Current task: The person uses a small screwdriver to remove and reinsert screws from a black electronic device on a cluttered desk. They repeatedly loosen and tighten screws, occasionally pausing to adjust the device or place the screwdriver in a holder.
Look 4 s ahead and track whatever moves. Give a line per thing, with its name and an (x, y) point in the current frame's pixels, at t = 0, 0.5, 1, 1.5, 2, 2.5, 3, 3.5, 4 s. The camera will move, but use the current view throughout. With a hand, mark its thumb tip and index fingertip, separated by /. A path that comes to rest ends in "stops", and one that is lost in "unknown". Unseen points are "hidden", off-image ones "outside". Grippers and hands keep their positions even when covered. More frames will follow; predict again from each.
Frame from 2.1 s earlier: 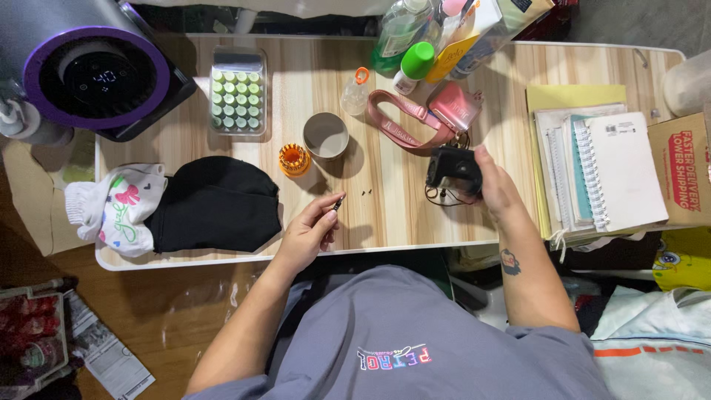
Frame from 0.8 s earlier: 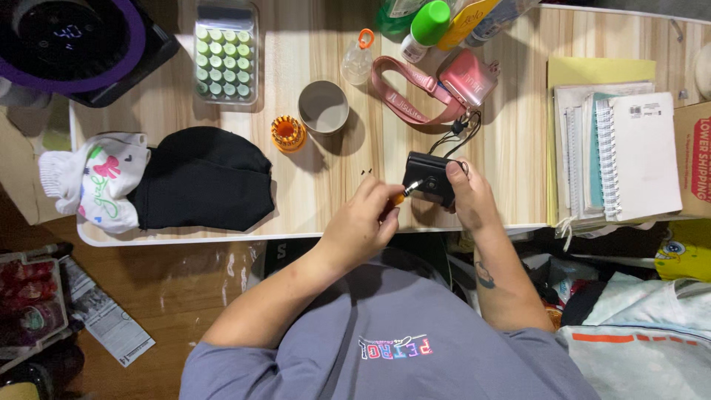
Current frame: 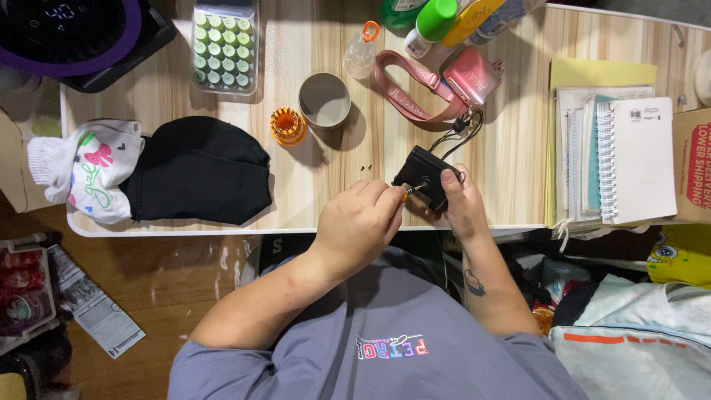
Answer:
small orange-handled screwdriver: (403, 196) (401, 194) (399, 191) (403, 188) (399, 188) (398, 186) (398, 186) (395, 188) (328, 178)
left hand: (401, 206)/(401, 193) (398, 205)/(400, 191) (395, 206)/(395, 192) (398, 217)/(400, 207) (387, 204)/(386, 200) (391, 213)/(391, 203) (390, 212)/(393, 201) (386, 209)/(387, 201) (327, 184)/(331, 163)
right hand: (448, 170)/(441, 182) (442, 174)/(441, 180) (439, 178)/(439, 180) (418, 196)/(430, 167) (418, 195)/(429, 168) (415, 193)/(426, 166) (415, 194)/(426, 166) (413, 196)/(430, 165) (436, 178)/(427, 162)

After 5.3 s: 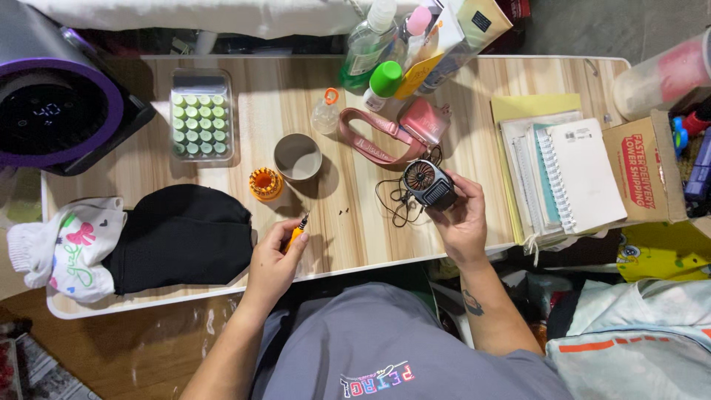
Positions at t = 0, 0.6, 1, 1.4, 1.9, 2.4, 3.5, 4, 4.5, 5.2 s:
black portable fan with cord: (429, 186) (428, 198) (435, 213) (619, 193) (482, 186) (476, 211) (411, 214) (417, 217) (411, 221) (457, 193)
small orange-handled screwdriver: (297, 234) (338, 210) (393, 216) (352, 216) (363, 213) (355, 214) (363, 205) (368, 207) (362, 206) (362, 195)
left hand: (305, 237)/(301, 225) (370, 230)/(350, 196) (424, 252)/(408, 175) (386, 240)/(368, 180) (396, 239)/(377, 182) (388, 238)/(370, 182) (388, 235)/(387, 182) (395, 237)/(395, 188) (387, 236)/(390, 190) (371, 198)/(382, 189)
right hand: (426, 212)/(453, 181) (429, 221)/(447, 197) (433, 234)/(457, 221) (589, 217)/(666, 216) (467, 209)/(507, 194) (472, 225)/(506, 214) (406, 246)/(443, 177) (408, 240)/(449, 175) (422, 241)/(431, 181) (466, 202)/(482, 181)

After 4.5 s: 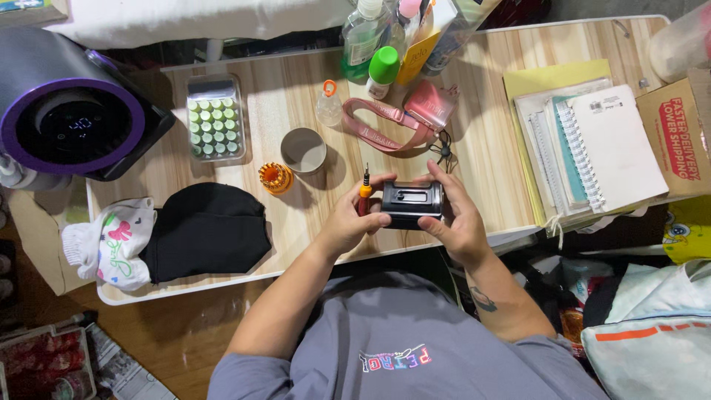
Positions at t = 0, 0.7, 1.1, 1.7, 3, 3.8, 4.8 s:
black portable fan with cord: (412, 204) (457, 175) (538, 149) (458, 180) (408, 209) (394, 213) (395, 213)
small orange-handled screwdriver: (364, 192) (366, 183) (315, 198) (315, 204) (314, 210) (341, 207) (356, 217)
left hand: (389, 220)/(392, 176) (373, 184)/(387, 176) (323, 195)/(343, 185) (327, 207)/(336, 192) (326, 213)/(315, 202) (340, 216)/(335, 206) (375, 220)/(374, 216)
right hand: (421, 223)/(431, 164) (467, 183)/(482, 161) (583, 150)/(558, 138) (487, 174)/(479, 162) (411, 227)/(411, 195) (388, 231)/(389, 216) (398, 222)/(389, 223)

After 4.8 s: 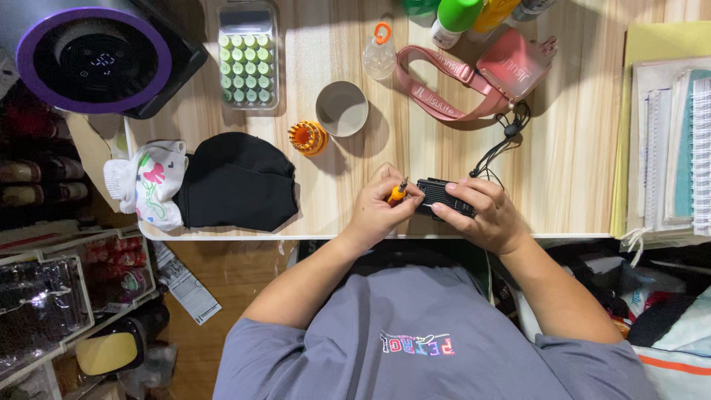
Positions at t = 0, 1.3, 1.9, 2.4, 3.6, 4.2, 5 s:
left hand: (419, 201)/(419, 196) (410, 202)/(407, 192) (383, 196)/(396, 184) (384, 196)/(397, 186) (382, 197)/(393, 190) stops

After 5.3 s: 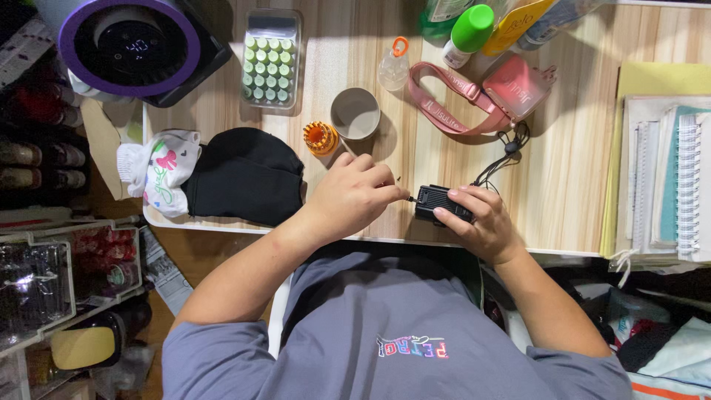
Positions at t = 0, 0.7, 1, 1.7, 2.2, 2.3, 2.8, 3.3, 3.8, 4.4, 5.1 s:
small orange-handled screwdriver: (405, 197) (402, 199) (403, 200) hidden hidden hidden (391, 218) (398, 224) (398, 224) (400, 215) (402, 208)
left hand: (389, 199)/(402, 197) (386, 202)/(402, 198) (383, 203)/(402, 197) (385, 205)/(401, 197) (383, 207)/(400, 198) (382, 206)/(399, 197) (390, 228)/(393, 212) (397, 231)/(401, 215) (397, 231)/(401, 216) (396, 228)/(393, 221) (396, 231)/(405, 210)
right hand: (445, 212)/(435, 213) (442, 229)/(440, 211) (440, 227)/(439, 212) (423, 215)/(428, 201) stops

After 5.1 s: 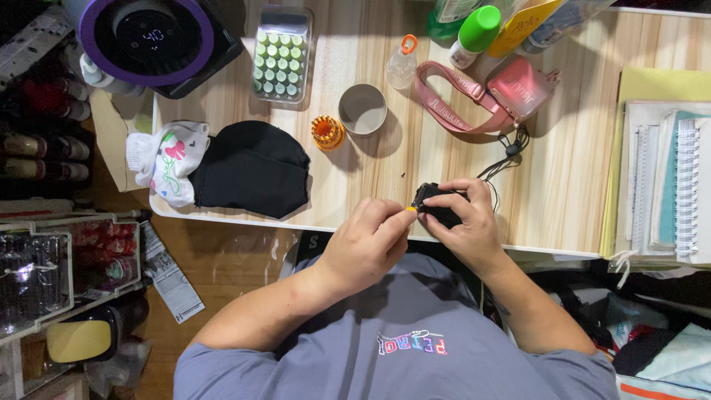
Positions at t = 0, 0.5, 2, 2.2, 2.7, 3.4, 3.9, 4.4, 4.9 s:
black portable fan with cord: (440, 204) (443, 206) (449, 211) stops
left hand: (403, 234)/(414, 212) (417, 216)/(438, 196) (438, 231)/(463, 212) (433, 223)/(462, 215) (448, 228)/(454, 217) (434, 225)/(444, 215) (437, 220)/(459, 194) (435, 226)/(447, 217) (433, 222)/(458, 208)
right hand: (423, 216)/(430, 202) (422, 218)/(435, 198) (428, 221)/(438, 196) (428, 219)/(437, 194) (428, 219)/(439, 192) (427, 221)/(437, 194) (423, 219)/(437, 190) (423, 219)/(433, 195) (425, 217)/(441, 188)

